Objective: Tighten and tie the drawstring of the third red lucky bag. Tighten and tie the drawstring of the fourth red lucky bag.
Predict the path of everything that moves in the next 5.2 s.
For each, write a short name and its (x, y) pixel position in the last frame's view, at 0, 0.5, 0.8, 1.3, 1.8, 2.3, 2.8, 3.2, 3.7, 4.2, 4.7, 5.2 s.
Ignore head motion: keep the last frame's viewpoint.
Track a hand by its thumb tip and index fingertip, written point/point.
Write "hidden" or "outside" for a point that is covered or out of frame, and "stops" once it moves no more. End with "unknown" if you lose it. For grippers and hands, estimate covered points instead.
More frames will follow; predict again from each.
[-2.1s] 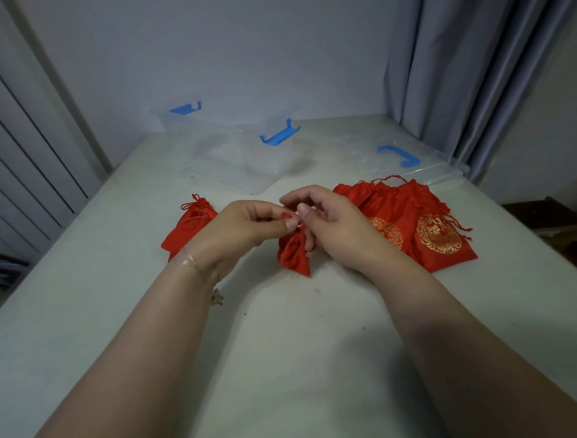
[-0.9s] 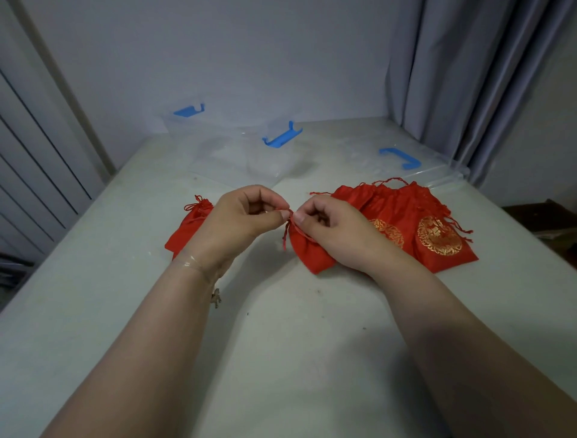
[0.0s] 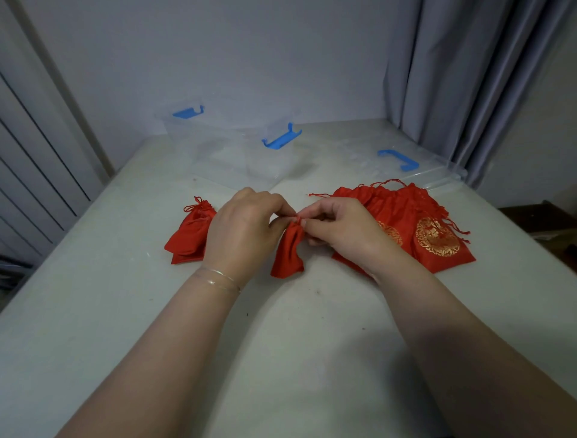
small plain red drawstring bag: (288, 250) (297, 240) (276, 224) (237, 227) (200, 229) stops
red satin bag with gold emblem: hidden hidden (320, 224) (325, 219) (273, 211) (287, 236) (278, 248) (291, 231) (303, 249) (307, 289) (304, 287) (266, 270)
left hand: (291, 216)/(291, 215) (284, 197)/(280, 203) (281, 200)/(278, 192) (231, 188)/(230, 181) (257, 187)/(289, 199) (288, 208)/(293, 200) (247, 184)/(259, 200) (210, 162)/(221, 192) (230, 160)/(253, 177) (298, 239)/(298, 235) (301, 228)/(303, 229) (293, 214)/(297, 211)
right hand: (299, 222)/(293, 221) (305, 215)/(304, 217) (314, 197)/(310, 194) (318, 236)/(316, 212) (266, 244)/(265, 227) (318, 193)/(309, 200) (305, 202)/(306, 211) (327, 188)/(334, 205) (308, 208)/(314, 226) (296, 217)/(312, 231) (315, 183)/(302, 200) (303, 216)/(301, 225)

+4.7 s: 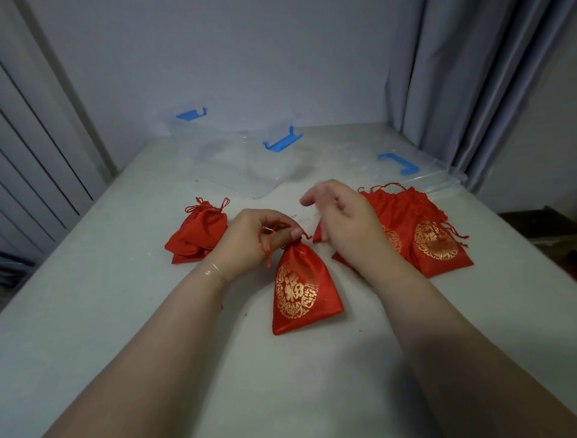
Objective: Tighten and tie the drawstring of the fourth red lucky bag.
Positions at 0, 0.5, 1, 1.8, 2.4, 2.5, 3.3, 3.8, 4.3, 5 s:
red satin bag with gold emblem: (302, 288) (265, 271) (275, 270) (288, 277) (289, 274) (295, 266) (314, 264) (314, 267) (279, 277) (272, 278)
left hand: (300, 230)/(302, 231) (292, 216)/(296, 213) (279, 215)/(281, 214) (290, 223)/(295, 211) (300, 214)/(298, 216) (298, 210)/(294, 217) (300, 217)/(284, 236) (300, 200)/(306, 224) (295, 228)/(293, 223) (290, 220)/(294, 216)
right hand: (314, 186)/(301, 202) (302, 218)/(300, 227) (318, 203)/(329, 221) (299, 219)/(294, 210) (311, 218)/(305, 220) (317, 212)/(314, 215) (318, 215)/(316, 217) (308, 213)/(308, 214) (295, 218)/(293, 215) (293, 220)/(298, 232)

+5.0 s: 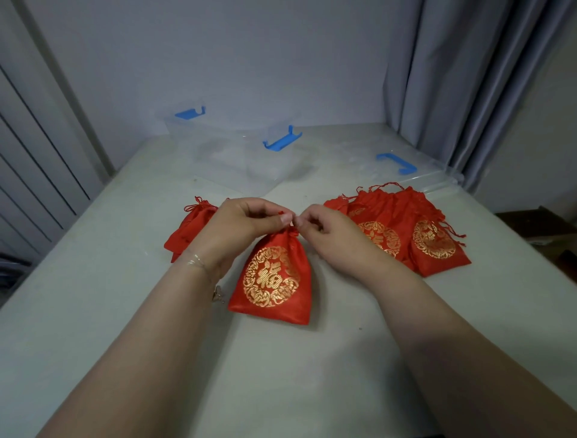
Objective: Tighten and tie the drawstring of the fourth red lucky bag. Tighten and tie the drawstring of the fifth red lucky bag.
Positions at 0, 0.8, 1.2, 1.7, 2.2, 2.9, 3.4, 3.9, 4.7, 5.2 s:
red satin bag with gold emblem: (272, 276) (297, 261) (296, 272) (277, 274) (276, 253) (208, 226) (211, 220) (184, 216) stops
small plain red drawstring bag: (339, 207) (339, 207) (339, 207) (339, 207) (339, 207) (339, 207) (327, 219) (299, 195) (299, 243) (269, 241)
left hand: (290, 218)/(294, 214) (288, 219)/(288, 212) (279, 223)/(287, 218) (294, 220)/(299, 218) (284, 214)/(283, 214) (192, 188)/(188, 190) (235, 235)/(227, 206) (264, 184)/(296, 225) (286, 203)/(297, 206) (235, 191)/(239, 189)
right hand: (293, 219)/(297, 231) (294, 218)/(293, 223) (292, 217)/(292, 223) (301, 227)/(292, 222) (312, 219)/(311, 222) (333, 203)/(328, 193) (335, 226)/(326, 204) (314, 202)/(300, 189) (295, 216)/(293, 214) (299, 219)/(306, 235)

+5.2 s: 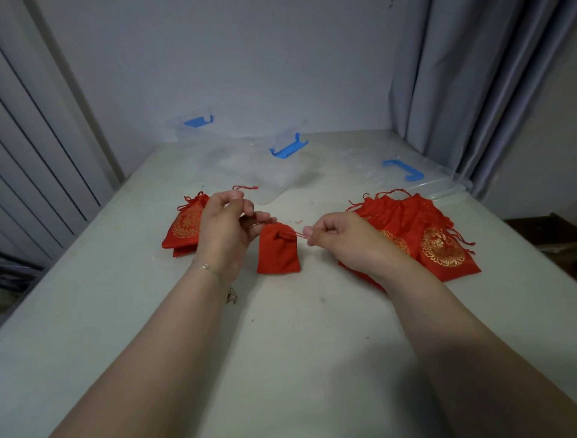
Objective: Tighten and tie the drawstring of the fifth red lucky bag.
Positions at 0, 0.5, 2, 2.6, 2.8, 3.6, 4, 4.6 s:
small plain red drawstring bag: (279, 249) (279, 250) (289, 275) (292, 250) (296, 249) (300, 266) (303, 259) (298, 249)
left hand: (243, 198)/(247, 196) (277, 210)/(292, 227) (313, 242)/(314, 250) (293, 216)/(295, 219) (295, 224)/(291, 219) (298, 228)/(302, 224) (300, 221)/(305, 218) (285, 201)/(284, 220)
right hand: (306, 226)/(313, 242) (307, 218)/(309, 240) (318, 192)/(298, 209) (307, 210)/(309, 227) (311, 219)/(320, 239) (302, 227)/(300, 228) (312, 221)/(311, 227) (310, 240)/(309, 241)

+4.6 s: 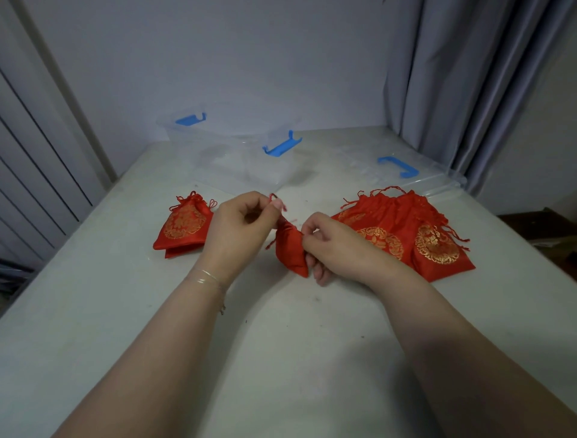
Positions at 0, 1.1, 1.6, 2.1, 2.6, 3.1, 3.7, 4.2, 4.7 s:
small plain red drawstring bag: (291, 248) (276, 247) (282, 246) (295, 250) (292, 238) (298, 241) (310, 255) (298, 259) (293, 263)
left hand: (277, 200)/(277, 219) (273, 189)/(280, 202) (282, 207)/(280, 213) (301, 235)/(302, 233) (280, 211)/(283, 209) (284, 226)/(282, 216) (287, 223)/(294, 219) stops
right hand: (303, 239)/(302, 240) (297, 221)/(296, 223) (295, 218)/(293, 217) (293, 219)/(287, 220) (303, 207)/(297, 217) (305, 204)/(293, 196) (284, 222)/(292, 235) (301, 225)/(293, 222) (303, 234)/(301, 231)

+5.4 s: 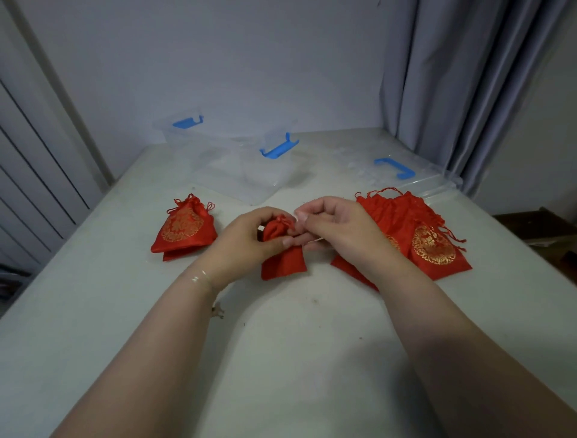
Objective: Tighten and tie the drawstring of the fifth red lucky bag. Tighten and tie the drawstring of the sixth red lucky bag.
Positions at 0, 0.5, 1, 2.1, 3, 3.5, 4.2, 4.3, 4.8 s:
small plain red drawstring bag: (282, 250) (202, 234) (197, 235) stops
red satin bag with gold emblem: (387, 244) (364, 256) (345, 262) (303, 260) (313, 274) (304, 277) (292, 277) (292, 278) (302, 273)
left hand: (294, 241)/(295, 220) (198, 207)/(180, 195) (313, 237)/(309, 223) (268, 219)/(274, 234) (284, 211)/(291, 237) (292, 244)/(288, 239) (279, 229)/(283, 219) (277, 230)/(284, 218) (284, 223)/(289, 220)
right hand: (296, 217)/(297, 218) (354, 215)/(373, 195) (329, 210)/(315, 204) (315, 206)/(342, 219) (307, 231)/(319, 241) (297, 207)/(312, 235) (265, 237)/(275, 252) (264, 236)/(274, 249) (316, 198)/(302, 186)

